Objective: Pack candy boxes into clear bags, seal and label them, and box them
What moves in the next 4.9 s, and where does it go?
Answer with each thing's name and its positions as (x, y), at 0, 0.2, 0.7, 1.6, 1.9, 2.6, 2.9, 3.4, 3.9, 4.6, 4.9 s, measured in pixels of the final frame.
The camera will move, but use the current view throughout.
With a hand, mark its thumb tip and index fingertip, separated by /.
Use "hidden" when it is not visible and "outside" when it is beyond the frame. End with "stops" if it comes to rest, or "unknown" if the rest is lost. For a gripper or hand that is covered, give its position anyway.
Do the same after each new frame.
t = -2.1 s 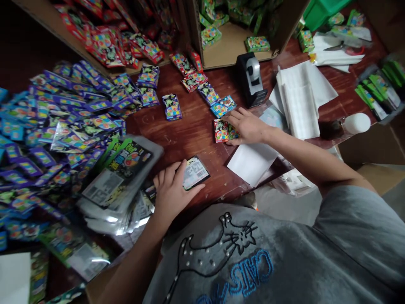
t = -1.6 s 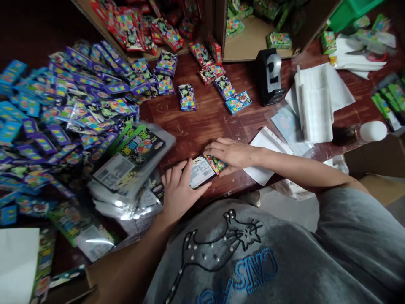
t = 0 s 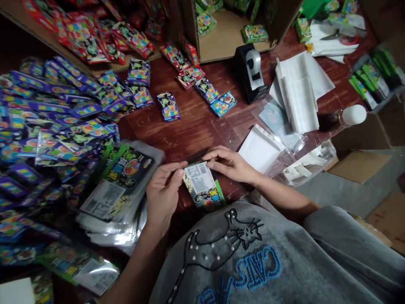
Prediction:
clear bag with green and black print: (202, 186) (201, 186) (212, 184) (242, 175) (241, 178) (238, 179) (232, 178) (161, 174) (194, 194) (201, 201) (201, 203)
white label sheet: (259, 152) (259, 152) (259, 152) (251, 154) (251, 156) (257, 155) stops
right hand: (207, 168)/(202, 162) (209, 167)/(202, 158) (205, 163)/(207, 162) (260, 136)/(260, 133) (265, 136)/(263, 137) (239, 158)/(228, 134) (232, 155)/(227, 127) (223, 158)/(230, 111) (204, 175)/(203, 137) (203, 182)/(197, 140) (201, 177)/(199, 131)

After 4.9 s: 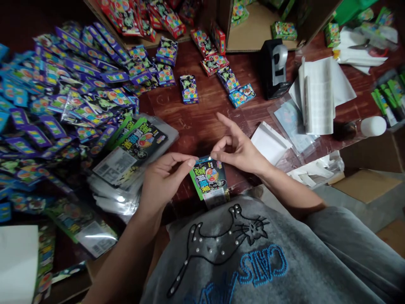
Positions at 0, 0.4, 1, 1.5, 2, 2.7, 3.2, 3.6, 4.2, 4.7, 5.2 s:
clear bag with green and black print: (210, 180) (215, 182) (176, 199) (42, 237) (68, 230) stops
clear bag with green and black print: (132, 155) (132, 155) (132, 155) (132, 155) (143, 144) (180, 166) (185, 171) (181, 158) (191, 167) (198, 169) (201, 170)
blue candy box: (242, 95) (242, 95) (242, 95) (242, 95) (242, 95) (242, 95) (242, 95) (242, 95) (242, 95) (242, 95) (222, 126)
purple candy box: (228, 79) (228, 79) (228, 79) (228, 79) (228, 79) (228, 79) (228, 79) (228, 79) (228, 79) (223, 86) (242, 104)
left hand: (195, 160)/(194, 161) (202, 167)/(200, 164) (178, 190)/(159, 173) (99, 218)/(44, 220) (156, 147)/(127, 123) (173, 162)/(174, 153) (182, 170)/(180, 157) (187, 161)/(184, 155) (193, 167)/(194, 162) (201, 146)/(205, 138) (226, 131)/(222, 110)
right hand: (212, 157)/(217, 113) (220, 166)/(215, 155) (173, 168)/(172, 168) (157, 171)/(132, 160) (186, 142)/(181, 142) (178, 151)/(186, 146) (186, 158)/(191, 153) (192, 152)/(196, 142) (214, 113)/(227, 104) (224, 94)/(218, 74) (242, 113)/(242, 91)

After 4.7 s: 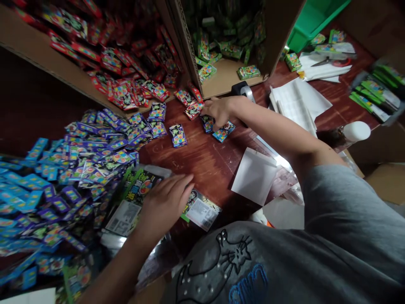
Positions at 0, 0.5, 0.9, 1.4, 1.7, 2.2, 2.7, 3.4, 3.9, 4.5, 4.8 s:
clear bag with green and black print: (193, 207) (197, 207) (197, 207) (189, 205) (196, 210) (195, 215) (194, 219) (188, 216) (187, 209) (195, 207) (188, 206)
blue candy box: (223, 131) (212, 159) (206, 163) (203, 165) (203, 165) (202, 165) (192, 168) (208, 190) (202, 185) (207, 190) (201, 189)
purple candy box: (208, 123) (222, 140) (218, 155) (221, 155) (224, 157) (214, 159) (208, 165) (217, 181) (216, 177) (213, 182) (209, 165)
left hand: (190, 187)/(194, 178) (216, 163)/(209, 145) (212, 177)/(194, 142) (194, 217)/(212, 196) (212, 219)/(198, 191) (210, 218)/(190, 199) (210, 221)/(188, 203) (203, 217)/(182, 201) (203, 211)/(181, 194) (208, 211)/(189, 192) (203, 208)/(181, 192)
right hand: (209, 130)/(202, 115) (223, 147)/(220, 129) (223, 165)/(207, 147) (226, 175)/(199, 147) (220, 163)/(208, 150) (215, 174)/(200, 147) (212, 185)/(186, 166) (220, 203)/(197, 190) (229, 192)/(195, 172) (222, 188)/(200, 179) (215, 184)/(201, 159)

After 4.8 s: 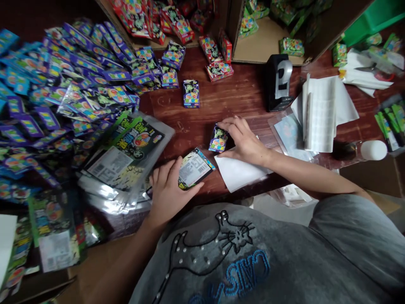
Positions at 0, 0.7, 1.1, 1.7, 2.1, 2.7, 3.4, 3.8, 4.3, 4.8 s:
purple candy box: (219, 139) (213, 161) (217, 163) hidden hidden hidden hidden hidden hidden hidden
red candy box: (219, 70) (219, 70) (219, 70) (219, 70) (224, 91) (216, 126) stops
green candy box: (292, 46) (292, 46) (292, 46) (292, 46) (271, 74) (238, 117) (232, 121) (235, 114) (240, 113) (231, 127)
left hand: (199, 180)/(180, 157) (201, 181)/(187, 158) (202, 182)/(188, 159) (206, 131)/(200, 105) (215, 94)/(221, 84) (219, 137)/(213, 106) (222, 139)/(214, 108) (220, 140)/(214, 109) (222, 139)/(216, 105) (219, 149)/(210, 103)
right hand: (219, 160)/(213, 129) (222, 172)/(203, 157) (224, 176)/(205, 156) (259, 66)/(262, 40) unknown

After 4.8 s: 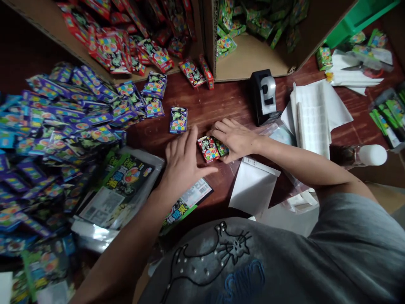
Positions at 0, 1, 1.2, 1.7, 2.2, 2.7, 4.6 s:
clear bag with green and black print: (185, 203) (187, 207) (188, 207) (182, 208) (181, 206) (173, 217) (199, 224)
red candy box: (208, 149) (200, 186) (202, 188) (192, 189) hidden hidden hidden
green candy box: (221, 147) (209, 186) (210, 188) (200, 188) (199, 192) (185, 190) hidden
left hand: (212, 172)/(195, 130) (198, 210)/(183, 187) (196, 209)/(181, 188) (193, 207)/(171, 185) (192, 204)/(172, 184) (184, 202)/(172, 184) (182, 196)/(183, 192)
right hand: (220, 160)/(208, 134) (218, 198)/(197, 182) (217, 197)/(196, 180) (208, 194)/(181, 169) (193, 178)/(173, 170) (175, 182)/(164, 169) (202, 206)/(203, 199)

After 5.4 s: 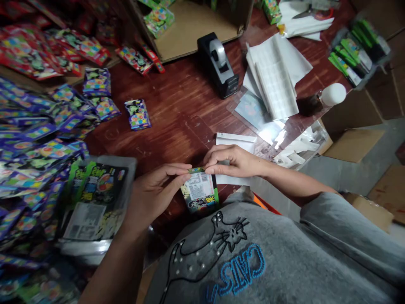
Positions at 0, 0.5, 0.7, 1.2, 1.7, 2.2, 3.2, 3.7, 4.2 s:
clear bag with green and black print: (200, 190) (217, 181) (217, 180) (203, 188) (191, 195) (151, 188) (177, 205) (180, 209) (177, 212)
left hand: (187, 176)/(186, 174) (219, 155)/(217, 156) (219, 154)/(217, 155) (195, 170)/(192, 165) (187, 180)/(178, 174) (151, 216)/(134, 208) (168, 207)/(145, 195) (155, 197)/(156, 193) (159, 203)/(159, 197)
right hand: (209, 175)/(207, 175) (222, 139)/(218, 134) (222, 136)/(224, 138) (199, 168)/(191, 152) (187, 173)/(167, 147) (168, 163)/(173, 119) (172, 185)/(158, 147) (169, 190)/(158, 148) (172, 189)/(156, 149)

